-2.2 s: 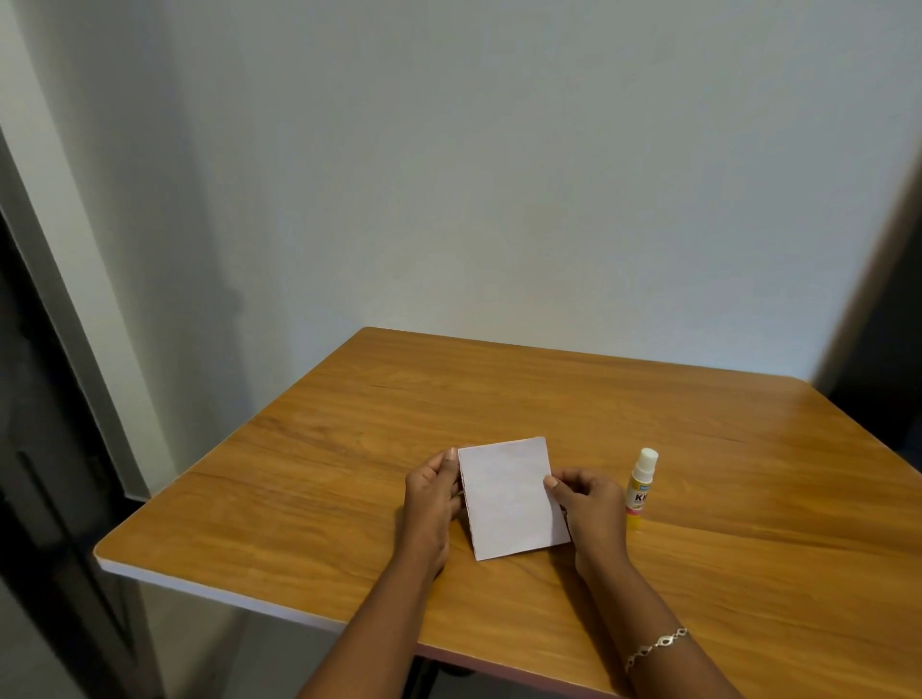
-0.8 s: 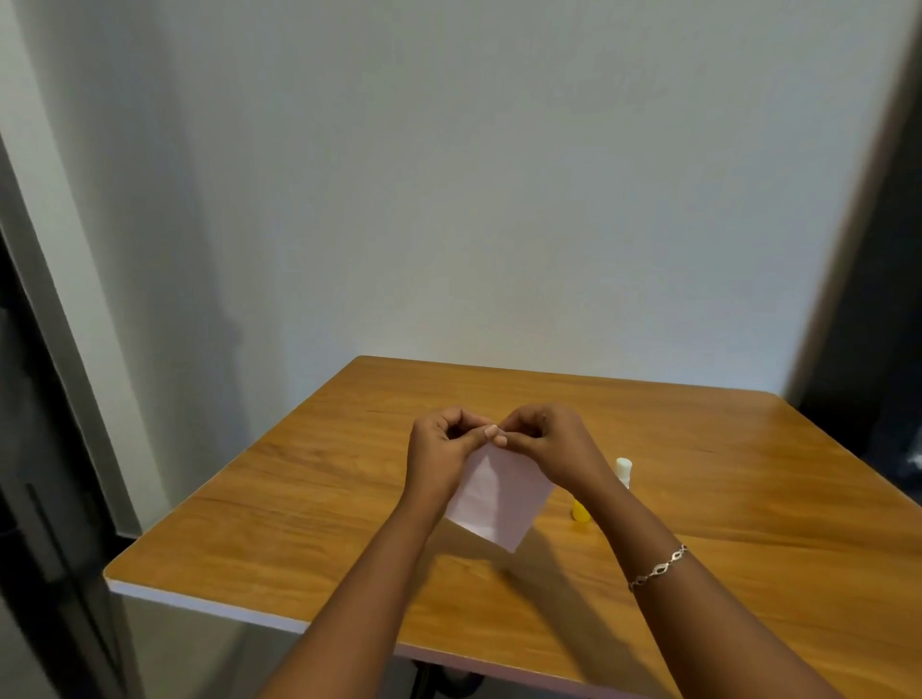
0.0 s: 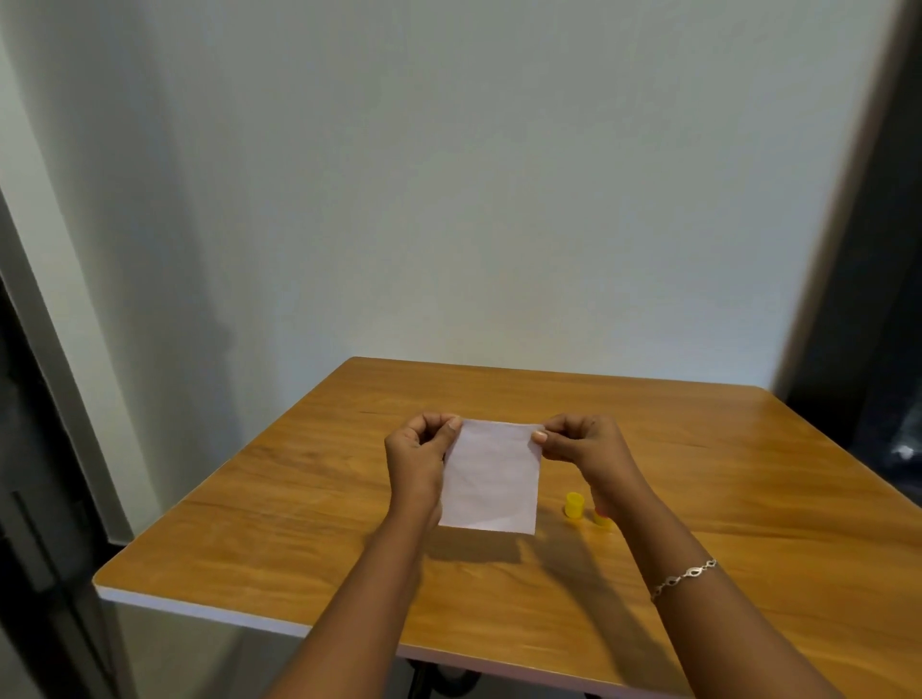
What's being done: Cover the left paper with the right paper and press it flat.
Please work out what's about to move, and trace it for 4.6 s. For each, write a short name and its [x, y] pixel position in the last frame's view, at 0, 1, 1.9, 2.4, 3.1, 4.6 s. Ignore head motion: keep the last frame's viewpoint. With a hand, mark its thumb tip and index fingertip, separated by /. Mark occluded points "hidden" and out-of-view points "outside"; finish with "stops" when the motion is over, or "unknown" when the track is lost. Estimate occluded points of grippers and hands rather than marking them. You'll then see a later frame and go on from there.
white glued paper squares: [491, 477] [487, 471] [488, 491] [491, 487] [499, 504] [489, 506]
left hand: [459, 421]/[460, 424] [480, 401]/[484, 409] [520, 443]/[517, 444] [493, 425]/[491, 430] [521, 447]/[527, 448] [489, 499]/[490, 476]
right hand: [532, 437]/[531, 443] [511, 461]/[517, 470] [511, 456]/[518, 455] [523, 475]/[525, 482] [519, 466]/[524, 464] [504, 536]/[509, 538]

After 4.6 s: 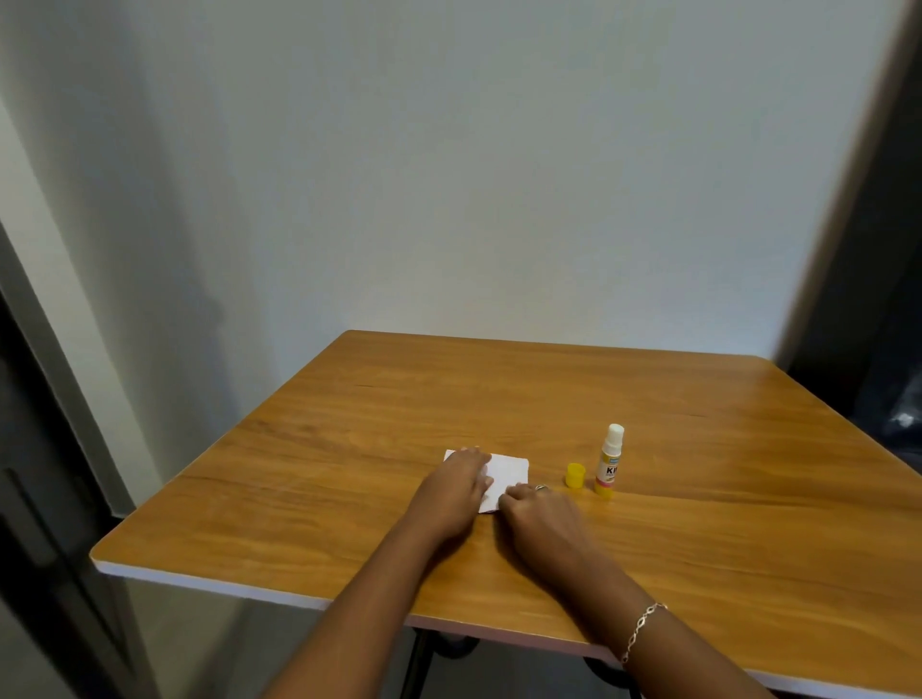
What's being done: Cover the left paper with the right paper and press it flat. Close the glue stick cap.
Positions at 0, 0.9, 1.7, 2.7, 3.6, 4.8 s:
white glue stick: [609, 461] [609, 461] [629, 457] [536, 469] [536, 477] [533, 477]
left hand: [488, 472]/[489, 449] [492, 485]/[483, 450] [517, 469]/[515, 434] [539, 471]/[534, 456] stops
right hand: [503, 508]/[508, 510] [509, 512]/[499, 471] [606, 472]/[607, 460] [513, 517]/[512, 481] [520, 521]/[506, 496] [529, 515]/[512, 497]

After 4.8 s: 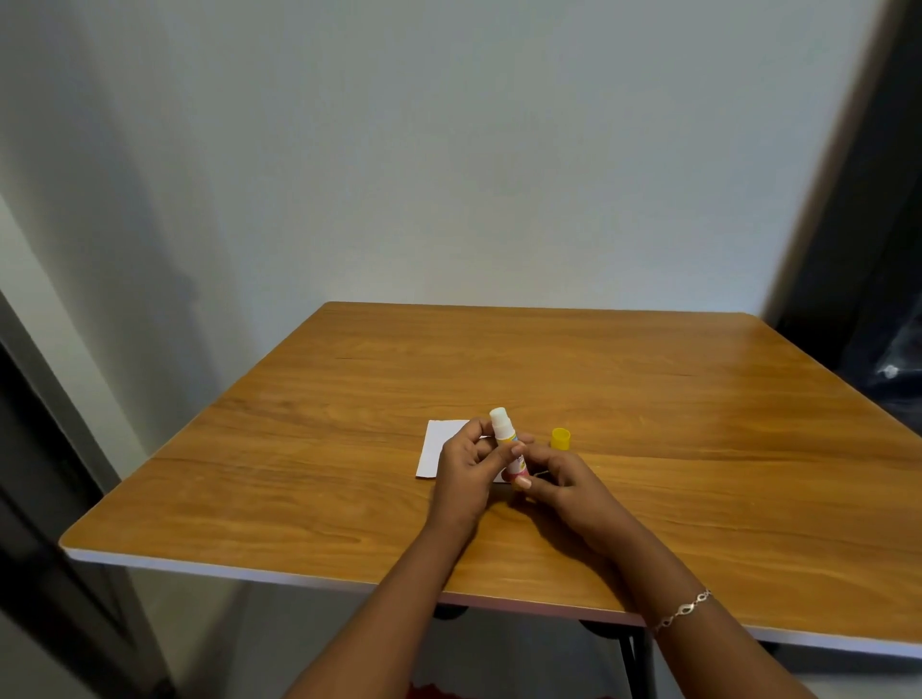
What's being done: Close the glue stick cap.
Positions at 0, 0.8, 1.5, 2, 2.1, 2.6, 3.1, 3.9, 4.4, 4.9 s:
white glue stick: [509, 445] [511, 450] [512, 450] [513, 453] [514, 453] [510, 454] [512, 453] [513, 455] [492, 437] [500, 437]
left hand: [520, 444]/[518, 428] [523, 449]/[517, 432] [526, 450]/[515, 436] [528, 450]/[513, 445] [528, 453]/[513, 450] [524, 448]/[509, 444] [526, 448]/[511, 442] [527, 447]/[511, 444] [518, 434]/[503, 425] [518, 435]/[512, 422]
right hand: [515, 481]/[498, 464] [511, 488]/[492, 456] [511, 487]/[492, 450] [510, 489]/[490, 464] [505, 495]/[489, 459] [500, 494]/[487, 456] [512, 490]/[491, 460] [499, 507]/[494, 449] [556, 448]/[568, 419] [553, 440]/[545, 408]

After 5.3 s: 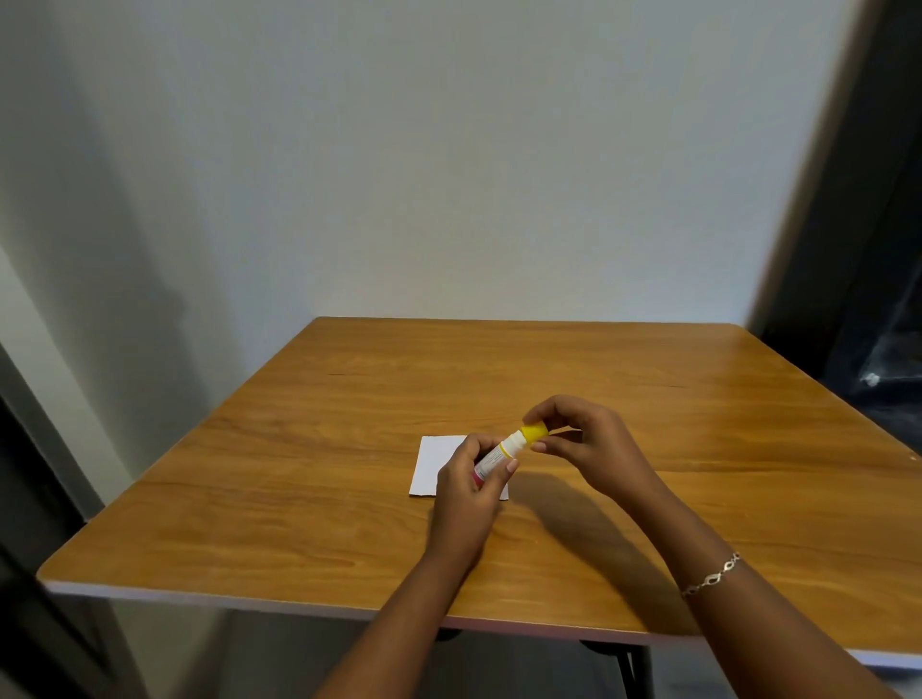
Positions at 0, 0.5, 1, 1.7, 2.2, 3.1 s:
white glue stick: [496, 457] [495, 461] [495, 468] [499, 464] [494, 464] [573, 443]
yellow glue stick cap: [534, 431] [525, 441] [519, 450] [523, 450] [521, 445] [579, 419]
left hand: [514, 454]/[507, 441] [517, 458]/[513, 445] [521, 464]/[513, 462] [524, 463]/[513, 457] [514, 462]/[504, 460] [503, 460]/[501, 442]
right hand: [532, 443]/[525, 423] [530, 448]/[513, 433] [514, 447]/[503, 436] [519, 459]/[516, 447] [502, 439]/[518, 450] [558, 435]/[574, 430]

